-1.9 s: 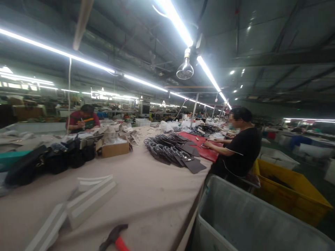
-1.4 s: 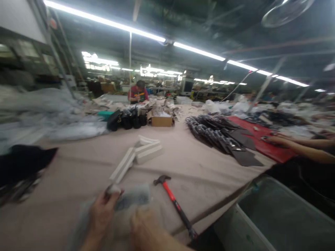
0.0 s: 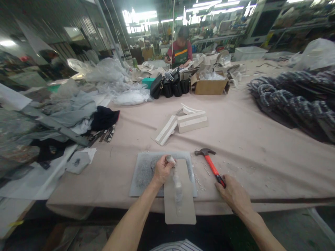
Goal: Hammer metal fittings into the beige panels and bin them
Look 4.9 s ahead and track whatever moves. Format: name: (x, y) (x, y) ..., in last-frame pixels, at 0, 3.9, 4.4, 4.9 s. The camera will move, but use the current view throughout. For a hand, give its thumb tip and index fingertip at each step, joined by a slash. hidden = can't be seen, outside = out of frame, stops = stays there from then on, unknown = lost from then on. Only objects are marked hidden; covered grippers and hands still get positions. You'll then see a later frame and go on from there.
red and black claw hammer: (217, 174) (217, 163) stops
cylindrical metal punch: (170, 160) (143, 166) (140, 164) (138, 163)
beige panel with handle: (179, 192) (180, 196) (98, 196) hidden
left hand: (174, 162)/(173, 159) (147, 164)/(146, 162) unknown
right hand: (219, 182)/(222, 182) (185, 183)/(183, 183) (76, 188)/(89, 176) (63, 232)/(75, 216)

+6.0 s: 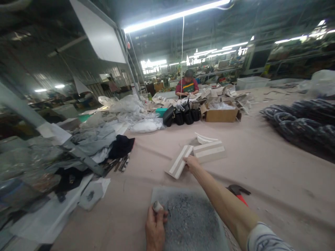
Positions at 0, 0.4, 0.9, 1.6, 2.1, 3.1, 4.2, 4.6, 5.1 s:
red and black claw hammer: (243, 200) (243, 200) (243, 200) (254, 223) (249, 223) (243, 222) (257, 231) stops
cylindrical metal punch: (158, 208) (153, 207) (183, 197) (186, 198) (189, 202) (190, 204) (191, 206) (191, 208) (192, 209)
beige panel with handle: (180, 162) (193, 238) (198, 246) (198, 247) (198, 247) (198, 247) outside stops
left hand: (162, 205)/(162, 205) (158, 207)/(156, 203) (189, 200)/(187, 195) (189, 203)/(190, 199) (190, 207)/(193, 202) (190, 208)/(193, 201) (197, 211)/(195, 204) (197, 215)/(195, 209) (198, 217)/(196, 210)
right hand: (181, 150)/(182, 149) (207, 232)/(195, 229) outside/(199, 246) (253, 227)/(256, 221) (241, 221)/(248, 236) (243, 225)/(247, 233) (197, 242)/(195, 224) (196, 246)/(196, 239) (197, 246)/(197, 238)

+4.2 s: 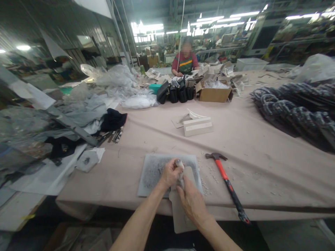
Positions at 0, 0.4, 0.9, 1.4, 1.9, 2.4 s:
cylindrical metal punch: (179, 165) (178, 166) (180, 167) (179, 168) (179, 168) (182, 172)
left hand: (183, 168)/(182, 164) (183, 170)/(182, 167) (183, 172)/(183, 168) (184, 172)/(183, 169) (183, 172)/(182, 169) (182, 176)/(185, 173)
right hand: (181, 187)/(181, 177) (180, 190)/(180, 186) (181, 190)/(181, 186) (182, 191)/(182, 184) (182, 192)/(182, 184) (227, 182)/(230, 181)

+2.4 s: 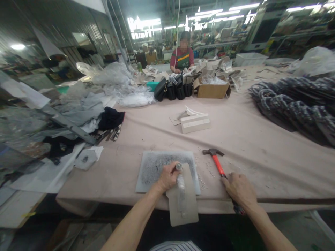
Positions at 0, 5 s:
cylindrical metal punch: (179, 167) (154, 161)
left hand: (179, 171)/(182, 169) (158, 163)/(157, 161)

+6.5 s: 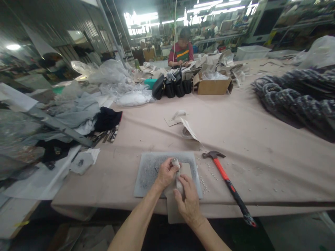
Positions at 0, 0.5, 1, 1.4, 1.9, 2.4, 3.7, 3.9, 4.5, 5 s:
red and black claw hammer: (227, 180) (223, 175) (222, 184) (209, 180) (212, 180) (220, 182) (219, 180) (220, 180) (218, 177) (236, 159)
cylindrical metal punch: (175, 162) (175, 162) (177, 166) (178, 168) (178, 166) (178, 166) (174, 161) (175, 160) (180, 163) (179, 163)
left hand: (179, 167)/(179, 163) (179, 166)/(179, 164) (179, 170)/(181, 167) (179, 171)/(181, 170) (179, 172)/(182, 168) (180, 171)/(180, 166) (179, 163)/(178, 161) (179, 164)/(179, 161) (180, 167)/(184, 164) (180, 167)/(183, 165)
right hand: (178, 189)/(179, 178) (217, 178)/(221, 173) (215, 180)/(219, 188) (207, 179)/(215, 187) (210, 184)/(213, 190) (195, 191)/(187, 182) (215, 178)/(219, 177) (219, 182)/(221, 183) (213, 173)/(215, 182) (222, 164)/(223, 172)

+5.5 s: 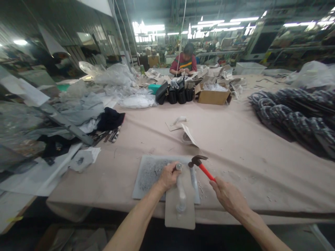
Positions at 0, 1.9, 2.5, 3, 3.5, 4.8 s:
red and black claw hammer: (213, 180) (210, 174) (210, 174) (210, 174) (210, 174) (216, 178)
cylindrical metal punch: (179, 167) hidden (153, 169) (150, 169) (172, 159) (179, 167)
beige panel with handle: (189, 136) (189, 136) (190, 132) (185, 163) (182, 198) (183, 197)
left hand: (180, 170)/(183, 169) (146, 172)/(153, 173) (156, 171)/(154, 167) (154, 170)/(151, 165) (178, 162)/(175, 158) (179, 170)/(181, 168)
right hand: (213, 180)/(215, 186) (132, 181)/(133, 178) (197, 138)/(196, 138) (194, 168)/(193, 175) (190, 205)/(186, 210) (212, 176)/(215, 182)

